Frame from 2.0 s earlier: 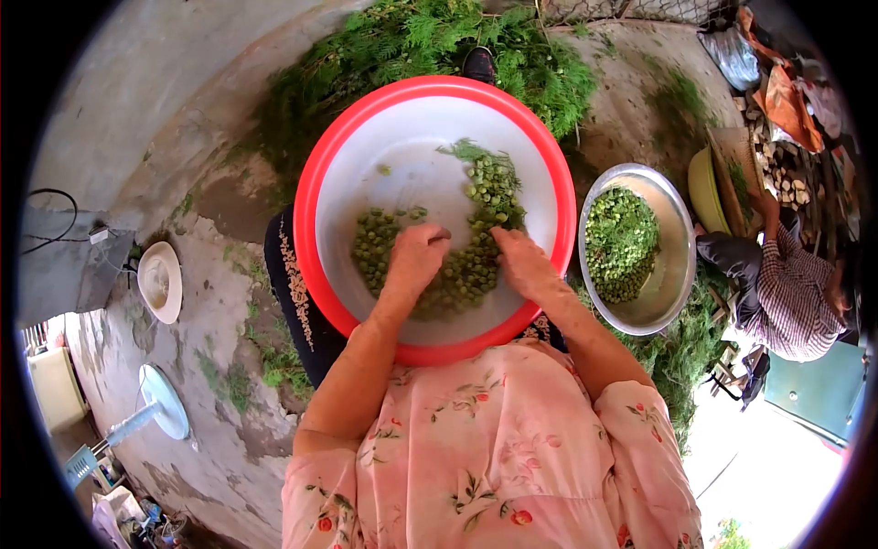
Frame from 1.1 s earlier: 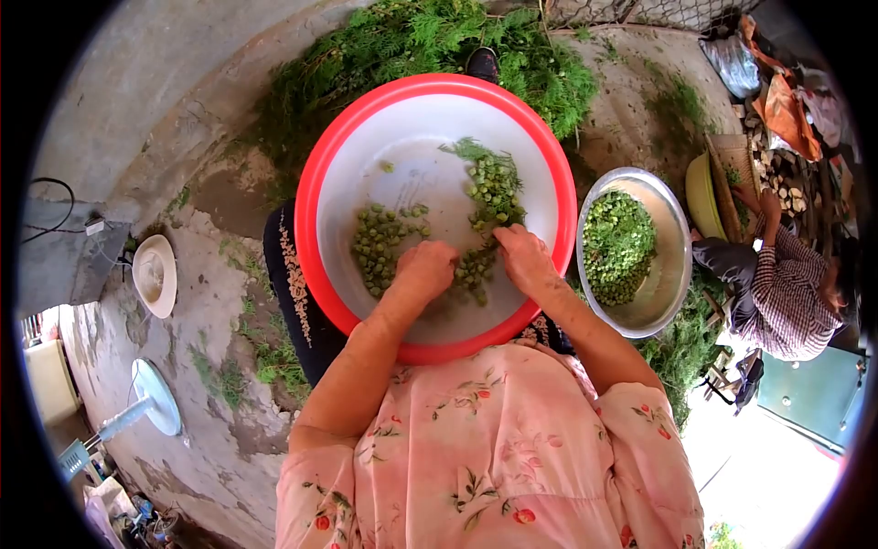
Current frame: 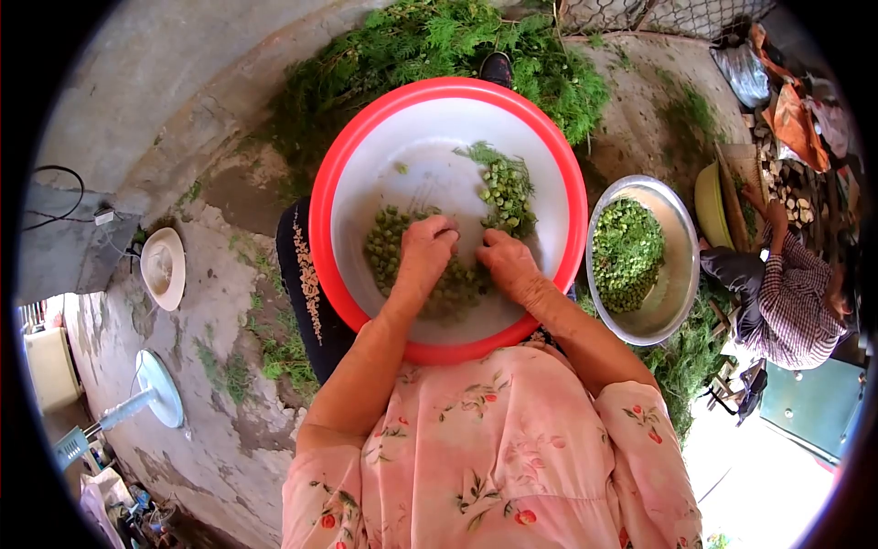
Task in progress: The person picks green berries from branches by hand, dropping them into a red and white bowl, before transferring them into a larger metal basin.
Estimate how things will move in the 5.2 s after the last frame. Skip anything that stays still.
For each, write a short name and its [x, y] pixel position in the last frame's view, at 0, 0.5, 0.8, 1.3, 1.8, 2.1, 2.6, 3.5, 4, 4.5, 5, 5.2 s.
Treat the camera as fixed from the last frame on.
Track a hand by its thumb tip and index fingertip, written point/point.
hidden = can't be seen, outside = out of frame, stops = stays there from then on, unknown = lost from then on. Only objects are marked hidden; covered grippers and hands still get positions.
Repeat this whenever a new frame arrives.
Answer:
left hand: [453, 234]/[456, 228] [483, 255]/[481, 253] [466, 246]/[467, 241] [448, 266]/[453, 262] [466, 256]/[464, 247] [455, 237]/[459, 233] [457, 235]/[461, 232] [446, 225]/[448, 222] [471, 246]/[469, 234] [476, 251]/[469, 253] [473, 243]/[476, 242] [459, 241]/[463, 234]
right hand: [491, 259]/[482, 249] [487, 248]/[485, 245] [534, 231]/[532, 227] [503, 245]/[510, 243] [484, 243]/[488, 246] [501, 236]/[501, 234] [509, 252]/[503, 251] [473, 251]/[477, 241] [474, 237]/[470, 237] [479, 239]/[476, 239] [497, 232]/[495, 231] [507, 231]/[507, 232]

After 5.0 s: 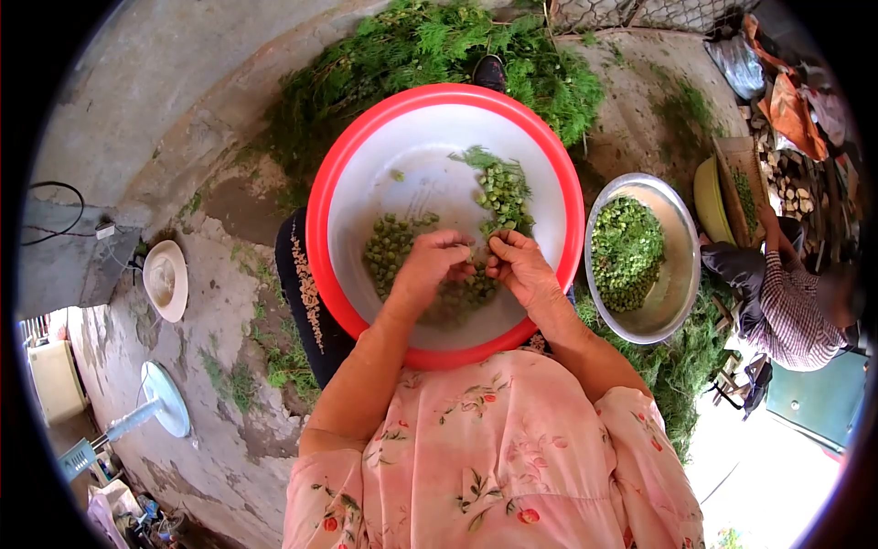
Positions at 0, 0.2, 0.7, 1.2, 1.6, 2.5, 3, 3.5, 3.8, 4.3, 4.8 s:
left hand: [469, 249]/[472, 248] [456, 247]/[460, 240] [455, 253]/[457, 244] [456, 254]/[457, 245] [479, 265]/[478, 252] [453, 261]/[461, 255] [459, 257]/[460, 252] stops
right hand: [493, 237]/[491, 236] [503, 236]/[503, 236] [510, 257]/[497, 252] [515, 269]/[511, 267] [496, 268]/[505, 259] [598, 267]/[600, 258] [526, 263]/[523, 260] [507, 268]/[506, 268] [541, 270]/[544, 267] [521, 253]/[518, 237] [499, 246]/[498, 231]

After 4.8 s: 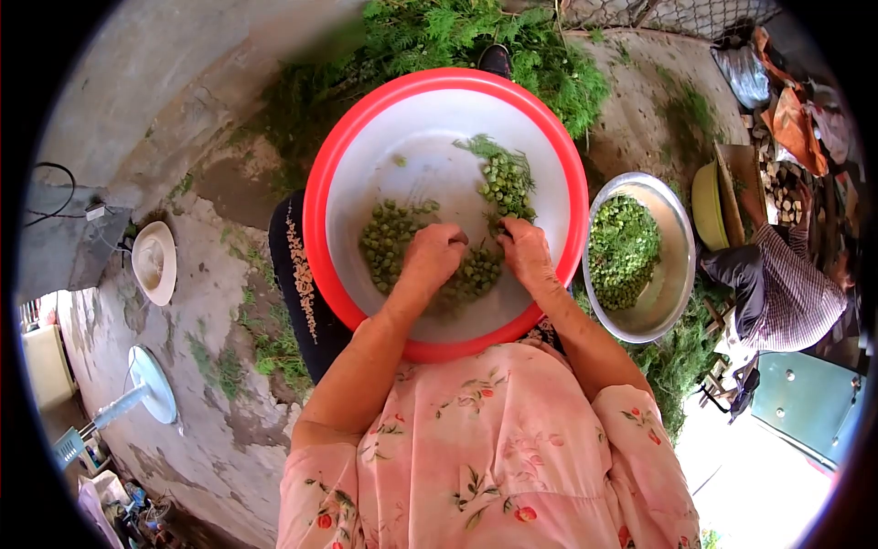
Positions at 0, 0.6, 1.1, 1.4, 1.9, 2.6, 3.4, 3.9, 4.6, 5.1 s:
thin green sprig: hidden hidden hidden hidden hidden [520, 223] [567, 209] hidden hidden hidden
small leafy sprig with berries: hidden hidden hidden hidden hidden hidden hidden [516, 225] [485, 246] [484, 243]
left hand: [460, 244]/[463, 240] [461, 244]/[463, 240] [461, 244]/[463, 242] [462, 244]/[463, 241] [463, 247]/[464, 244] [464, 246]/[465, 240] [465, 247]/[466, 235] [466, 248]/[467, 236] [475, 252]/[475, 241] [486, 253]/[486, 249]
right hand: [500, 238]/[500, 222] [498, 226]/[498, 224] [497, 238]/[500, 230] [498, 236]/[498, 234] [603, 240]/[605, 236] [525, 241]/[520, 238] [575, 224]/[577, 219] [525, 237]/[520, 232] [494, 248]/[490, 241] [488, 240]/[482, 237]

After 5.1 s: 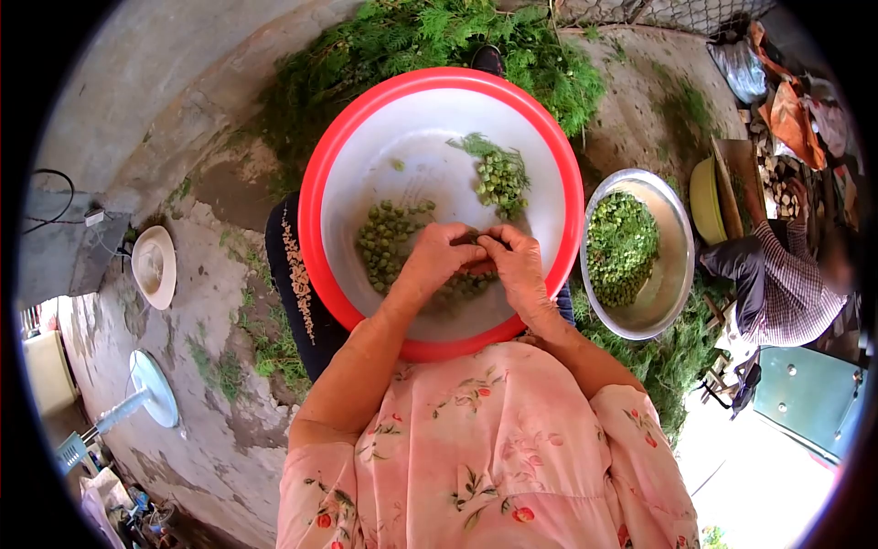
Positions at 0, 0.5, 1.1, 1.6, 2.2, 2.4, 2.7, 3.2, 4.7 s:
small green berries with leafy bits: [471, 280] [471, 280] [471, 280] [480, 261] [473, 266] stops
small leafy sprig with berries: [479, 242] [593, 222] hidden hidden hidden hidden hidden hidden hidden
small leafy sprig with berries: hidden hidden hidden hidden [491, 217] [481, 229] [520, 210] [620, 204] hidden
left hand: [481, 251]/[481, 247] [461, 255]/[466, 244] [460, 249]/[461, 241] [462, 250]/[463, 241] [464, 239]/[464, 228] [474, 236]/[474, 226] [465, 235]/[469, 233] [455, 225]/[459, 224] [472, 232]/[475, 230]
right hand: [483, 238]/[477, 236] [593, 228]/[595, 218] [509, 235]/[506, 215] [515, 221]/[518, 188] [499, 214]/[496, 212] [489, 219]/[484, 219] [534, 209]/[529, 204] [621, 213]/[622, 199] [479, 237]/[476, 232]

